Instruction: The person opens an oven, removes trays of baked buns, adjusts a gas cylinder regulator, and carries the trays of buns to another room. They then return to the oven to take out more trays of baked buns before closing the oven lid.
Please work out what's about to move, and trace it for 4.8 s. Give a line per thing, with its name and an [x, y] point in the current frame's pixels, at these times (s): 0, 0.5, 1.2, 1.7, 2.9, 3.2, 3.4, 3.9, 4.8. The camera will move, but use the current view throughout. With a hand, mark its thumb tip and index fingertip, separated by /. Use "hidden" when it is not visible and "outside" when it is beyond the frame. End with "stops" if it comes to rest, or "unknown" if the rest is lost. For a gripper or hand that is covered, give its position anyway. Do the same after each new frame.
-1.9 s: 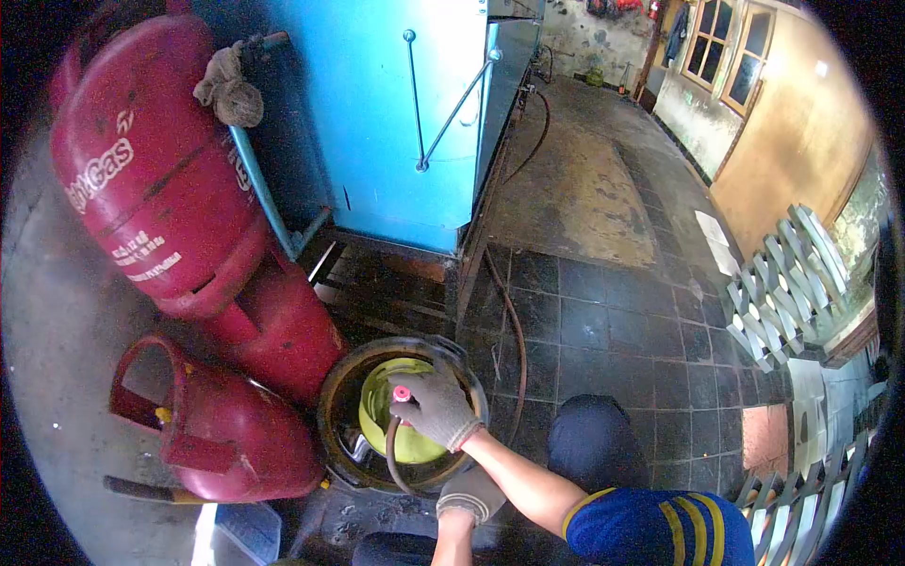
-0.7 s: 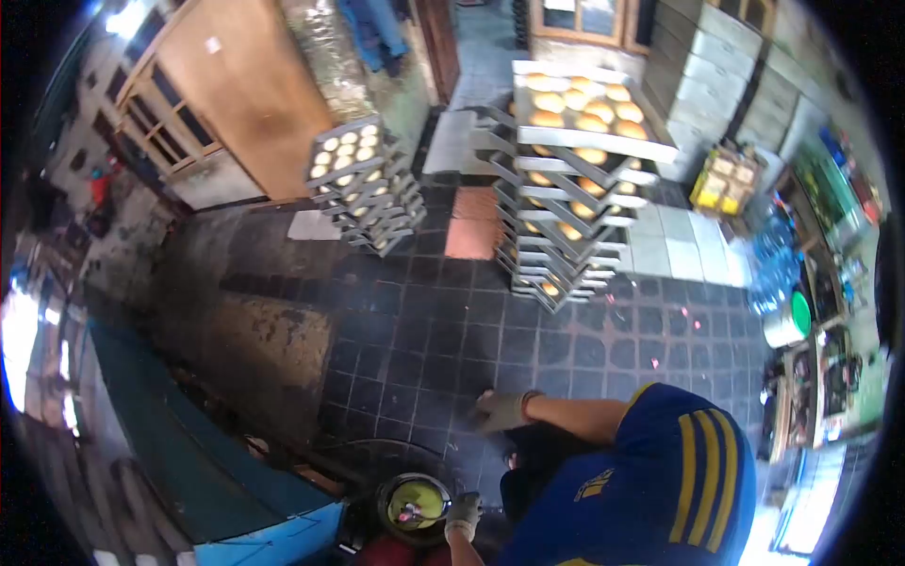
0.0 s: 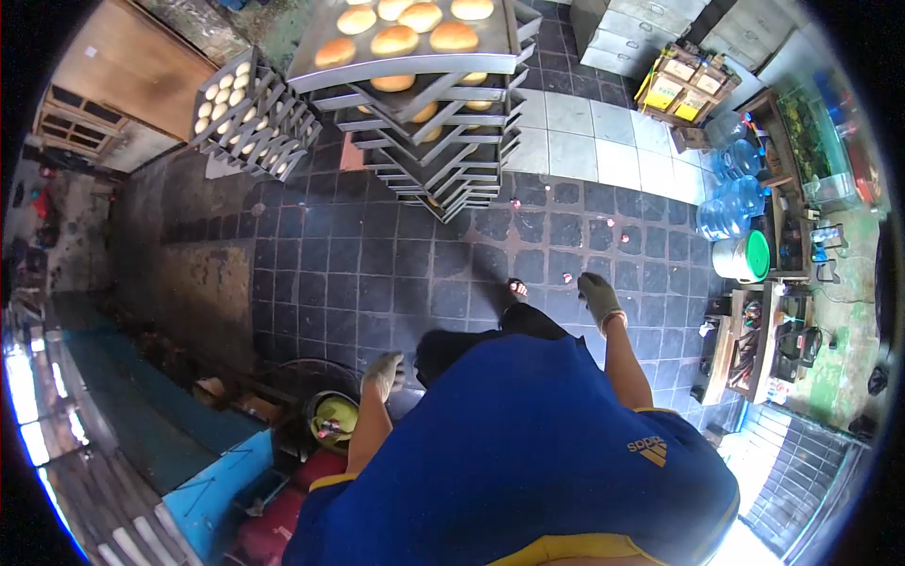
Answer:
stack of metal trays with baked buns: [424, 92] [424, 92] [409, 36] [412, 39] [385, 27] [375, 18] [376, 16] outside outside
left hand: [401, 355]/[404, 360] [397, 146]/[389, 150] [378, 109]/[363, 108] [413, 127]/[402, 126] [339, 102]/[331, 99] [339, 102]/[335, 102] [338, 99]/[335, 95] [334, 81]/[336, 81] outside
right hand: [577, 280]/[578, 276] [566, 83]/[563, 80] outside outside [463, 16]/[459, 8] [456, 14]/[452, 4] [454, 14]/[453, 4] outside outside

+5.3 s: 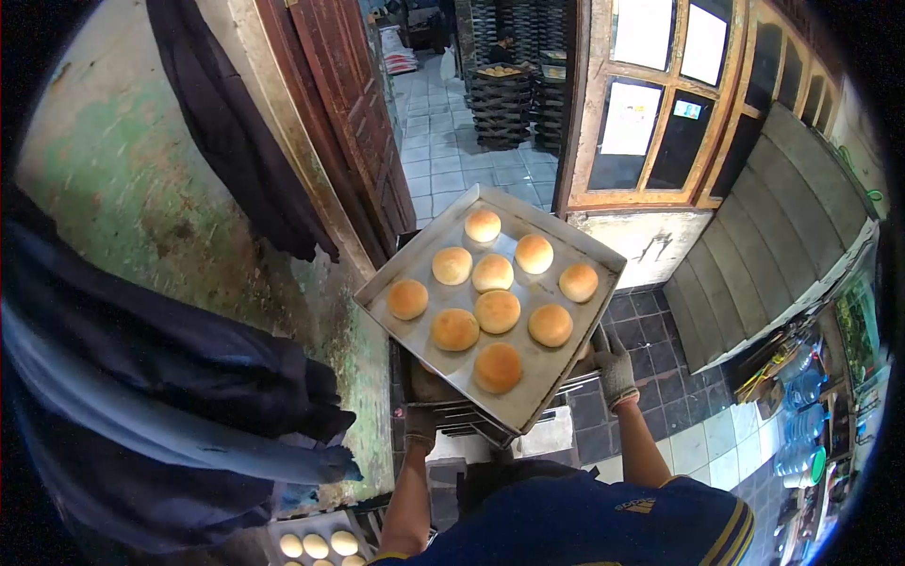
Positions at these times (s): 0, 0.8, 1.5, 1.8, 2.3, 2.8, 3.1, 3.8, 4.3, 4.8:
stack of metal trays with baked buns: [492, 318] [472, 237] [464, 162] [464, 161] [465, 164] [467, 175] [475, 180] [484, 179] [492, 178] [513, 149]
left hand: [434, 411]/[431, 403] [418, 295]/[418, 295] [410, 205]/[415, 209] [408, 216]/[412, 218] [410, 228]/[410, 228] [429, 213]/[430, 214] [443, 200]/[446, 209] [452, 204]/[454, 208] [453, 212]/[458, 210] [476, 173]/[480, 171]
right hand: [596, 360]/[593, 329] [555, 248]/[553, 244] [516, 174]/[519, 170] [514, 166]/[519, 165] [505, 167]/[515, 166] [504, 185]/[509, 184] [516, 194]/[520, 196] [516, 201]/[522, 197] [519, 201]/[525, 197] [547, 175]/[552, 173]

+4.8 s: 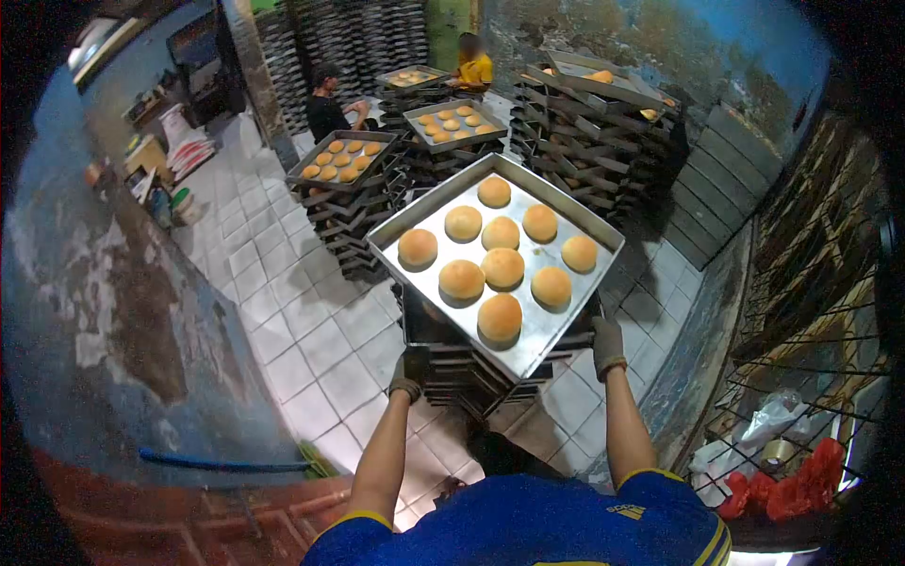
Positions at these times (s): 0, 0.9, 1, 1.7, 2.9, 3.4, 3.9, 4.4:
stack of metal trays with baked buns: [498, 283] [493, 192] [496, 190] [500, 194] [495, 188] stops
left hand: [430, 359]/[432, 350] [430, 217]/[431, 223] [433, 214]/[432, 218] stops
right hand: [593, 320]/[592, 311] [555, 196]/[554, 195] [557, 199]/[555, 200] [561, 201]/[561, 209] [557, 189]/[552, 193] stops

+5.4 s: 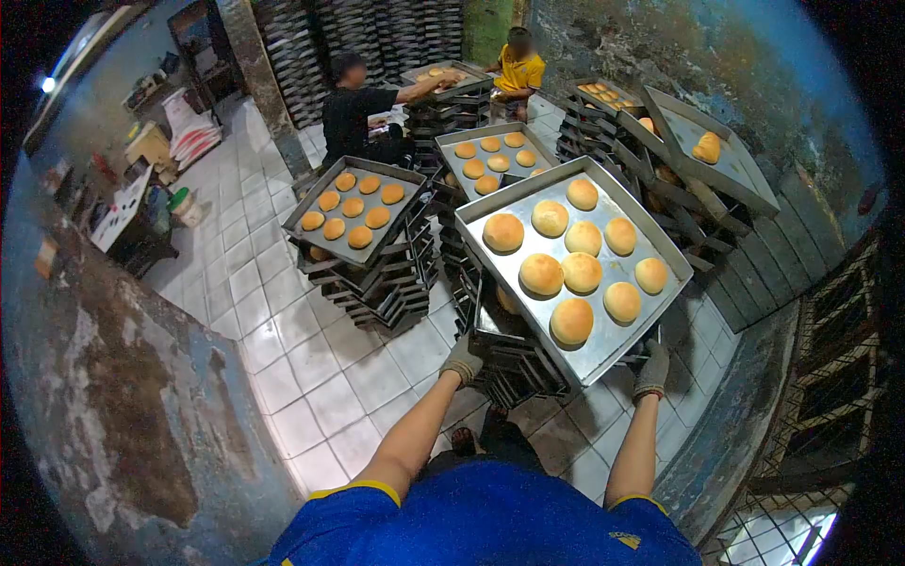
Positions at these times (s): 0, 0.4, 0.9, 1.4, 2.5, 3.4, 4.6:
left hand: [485, 346]/[482, 337] [483, 345]/[482, 335] [482, 350]/[481, 344] [483, 351]/[480, 351] [366, 380]/[355, 388] [466, 541]/[455, 534] outside
right hand: [652, 340]/[646, 340] [649, 342]/[645, 343] [652, 341]/[648, 344] [654, 340]/[660, 340] [492, 502]/[483, 507] outside unknown

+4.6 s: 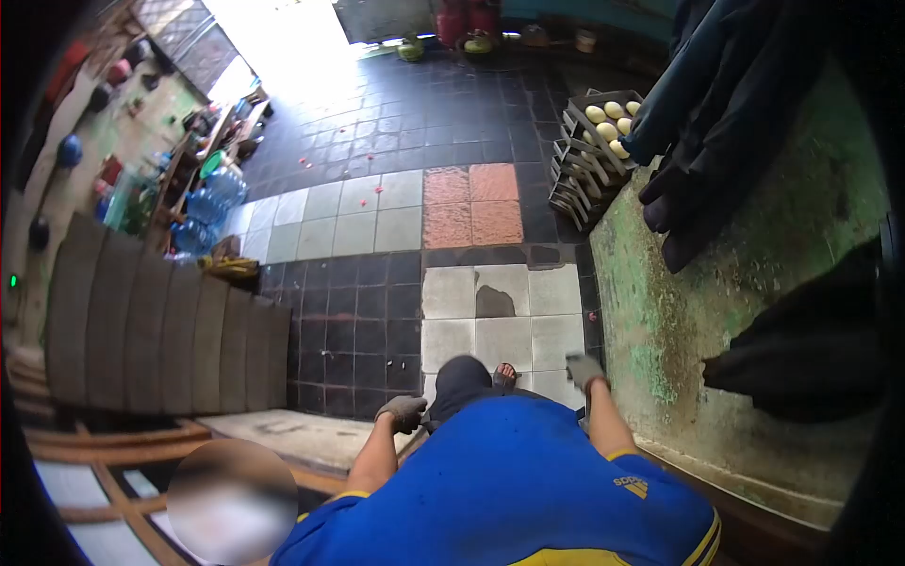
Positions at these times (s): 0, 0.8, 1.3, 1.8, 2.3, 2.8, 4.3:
left hand: [424, 422]/[425, 416] [429, 135]/[426, 144] [468, 83]/[467, 88] outside/[505, 4] outside outside outside
right hand: [567, 362]/[565, 368] [543, 156]/[539, 164] [538, 47]/[539, 52] [575, 62]/[574, 69] [618, 29]/[619, 35] outside outside

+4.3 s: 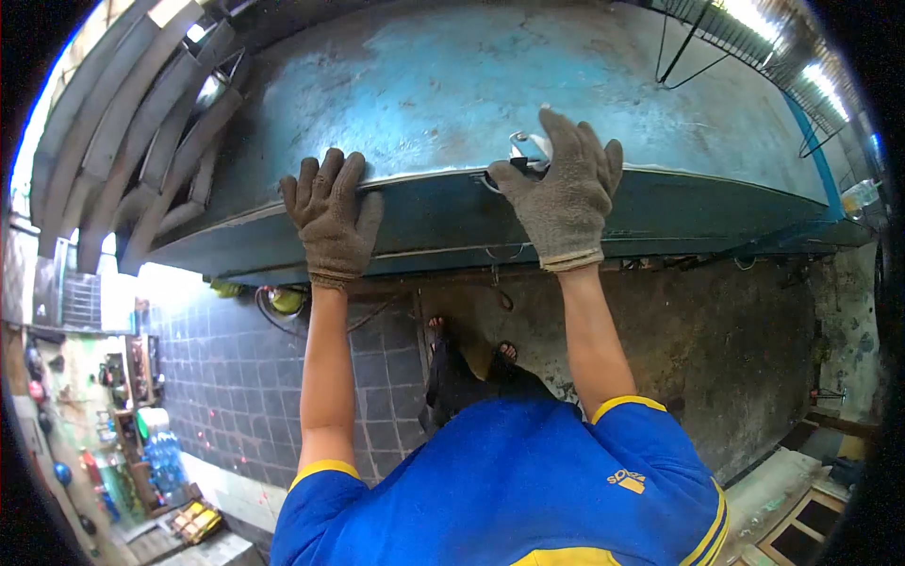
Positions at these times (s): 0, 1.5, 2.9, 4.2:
long teal metal oven door: [495, 260] [481, 296] [427, 313] [427, 313]
metal tray of nine buns: hidden hidden [421, 315] [306, 336]
left hand: [376, 199]/[360, 160] [425, 308]/[419, 284] [361, 323]/[361, 326] [324, 389]/[329, 389]
right hand: [498, 172]/[547, 119] [532, 290]/[522, 288] [459, 372]/[455, 381] [413, 366]/[411, 367]

